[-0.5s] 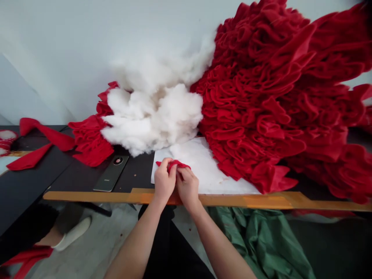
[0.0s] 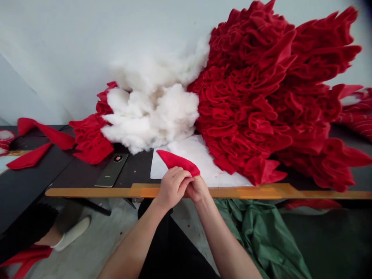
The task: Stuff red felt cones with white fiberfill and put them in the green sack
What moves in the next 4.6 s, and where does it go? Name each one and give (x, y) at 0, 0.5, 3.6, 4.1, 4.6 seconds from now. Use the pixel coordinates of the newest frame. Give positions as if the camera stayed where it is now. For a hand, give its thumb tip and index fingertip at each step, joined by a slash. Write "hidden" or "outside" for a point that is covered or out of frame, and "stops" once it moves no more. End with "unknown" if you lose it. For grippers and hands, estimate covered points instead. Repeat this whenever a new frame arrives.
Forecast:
red felt cone: (179, 164) (180, 176) (176, 195) (176, 195) (174, 185)
left hand: (191, 176)/(192, 180) (164, 170)/(158, 163) (167, 168)/(170, 168) (169, 170)/(172, 169) (160, 158)/(162, 163)
right hand: (183, 169)/(181, 172) (186, 170)/(172, 168) unknown

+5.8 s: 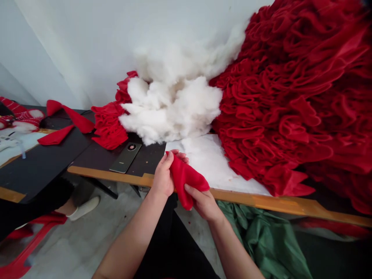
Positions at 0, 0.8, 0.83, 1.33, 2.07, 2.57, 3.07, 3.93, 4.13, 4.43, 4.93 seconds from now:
red felt cone: (186, 179) (191, 190) (191, 190) (195, 192) (194, 189) (186, 178) (174, 166) (176, 164) stops
large white fiberfill wad: hidden hidden hidden hidden hidden hidden hidden hidden (191, 123) (211, 139) (204, 150)
left hand: (172, 150)/(176, 153) (189, 166)/(189, 163) (191, 167)/(189, 163) (194, 167)/(196, 167) (188, 161)/(189, 165) (167, 151)/(173, 155) (163, 148)/(155, 146) (182, 129)/(191, 108) (187, 124)/(194, 110) (183, 124)/(190, 116) (193, 148)/(202, 134)
right hand: (186, 183)/(182, 168) (183, 206)/(176, 183) (184, 203)/(177, 181) (187, 207)/(183, 187) (187, 203)/(183, 185) (199, 189)/(195, 187) (189, 152)/(181, 147) unknown

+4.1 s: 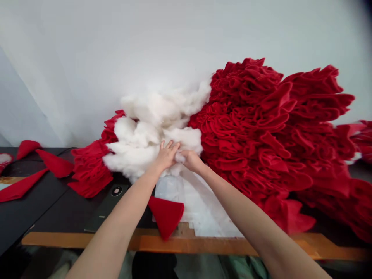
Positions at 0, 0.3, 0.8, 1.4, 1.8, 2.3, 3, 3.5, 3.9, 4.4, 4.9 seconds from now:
red felt cone: (166, 215) (166, 215) (166, 215) (166, 215) (166, 215) (166, 215) (166, 215) (166, 215) (170, 218) (166, 220) (171, 208)
large white fiberfill wad: (180, 157) (202, 176) (198, 186) (193, 198) (222, 186) (203, 186) (206, 189) (205, 194) (224, 212) (175, 222) (174, 215)
left hand: (176, 158)/(181, 145) (173, 159)/(178, 150) (186, 185)/(192, 169) (189, 187)/(193, 188) (170, 177)/(177, 172) (206, 191)/(205, 183) (201, 188)/(194, 178) (200, 197)/(200, 190) (180, 222)/(181, 205) (164, 207)/(169, 205) (166, 210)/(171, 207)
right hand: (180, 160)/(176, 160) (204, 181)/(205, 179) (198, 198)/(197, 188) (200, 205)/(193, 197) (219, 190)/(218, 186) (203, 199)/(198, 186) (207, 198)/(203, 183) (200, 207)/(200, 184) (218, 209)/(216, 205) (177, 228)/(171, 219) (168, 218)/(167, 216)

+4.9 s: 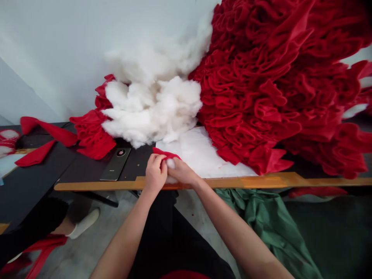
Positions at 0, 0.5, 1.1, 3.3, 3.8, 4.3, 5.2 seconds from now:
red felt cone: (166, 157) (165, 159) (169, 157) (167, 170) (167, 170) (167, 174) (166, 167)
left hand: (163, 162)/(168, 159) (165, 162)/(169, 160) (162, 162)/(169, 159) (166, 156)/(158, 147) (157, 150)/(156, 148) (160, 159)/(160, 148) (161, 157)/(160, 151)
right hand: (166, 167)/(165, 167) (175, 162)/(171, 158) (171, 167)/(163, 164) (163, 180)/(155, 165) (175, 180)/(168, 168) (166, 178)/(158, 166) (177, 181)/(167, 167)

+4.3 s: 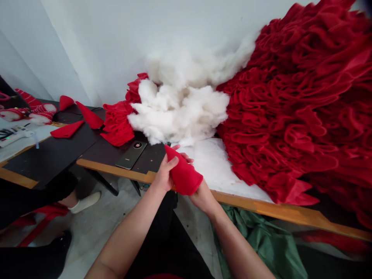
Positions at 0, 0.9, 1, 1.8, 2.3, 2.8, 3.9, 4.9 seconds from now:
red felt cone: (184, 174) (183, 167) (186, 168) (198, 170) (198, 169) (189, 171) (185, 167) (190, 167)
left hand: (181, 158)/(179, 149) (180, 156)/(178, 151) (181, 156)/(179, 151) (193, 167)/(189, 160) (191, 163)/(189, 156) (179, 153)/(187, 157) (170, 147)/(181, 153) (174, 147)/(187, 153)
right hand: (179, 178)/(174, 165) (188, 184)/(183, 167) (189, 184)/(185, 167) (194, 176)/(195, 180) (196, 172)/(195, 170) (186, 182)/(183, 168) (189, 182)/(184, 168) (192, 172)/(196, 165)

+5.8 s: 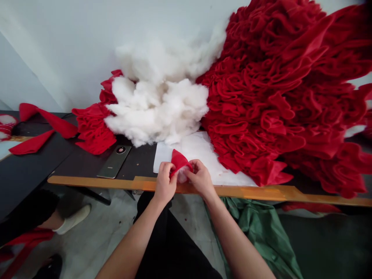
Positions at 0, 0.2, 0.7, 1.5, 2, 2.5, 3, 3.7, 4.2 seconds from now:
red felt cone: (180, 164) (177, 162) (183, 160) (183, 160) (183, 160) (183, 160) (183, 156) (186, 158) (186, 158)
small white fiberfill tuft: hidden hidden hidden (223, 153) (203, 164) (210, 174) (190, 164) (186, 170) hidden
left hand: (176, 170)/(177, 171) (172, 170)/(174, 170) (164, 163)/(166, 159) (180, 146)/(178, 136) (202, 167)/(200, 163) (156, 155)/(149, 142) (182, 164)/(186, 164) (178, 164)/(181, 162) (180, 165)/(183, 165)
right hand: (185, 169)/(187, 166) (184, 168)/(184, 163) (173, 144)/(169, 141) (225, 153)/(225, 149) (205, 168)/(205, 163) (210, 173)/(208, 167) (188, 166)/(187, 163) (191, 174)/(185, 162) (184, 173)/(177, 166)

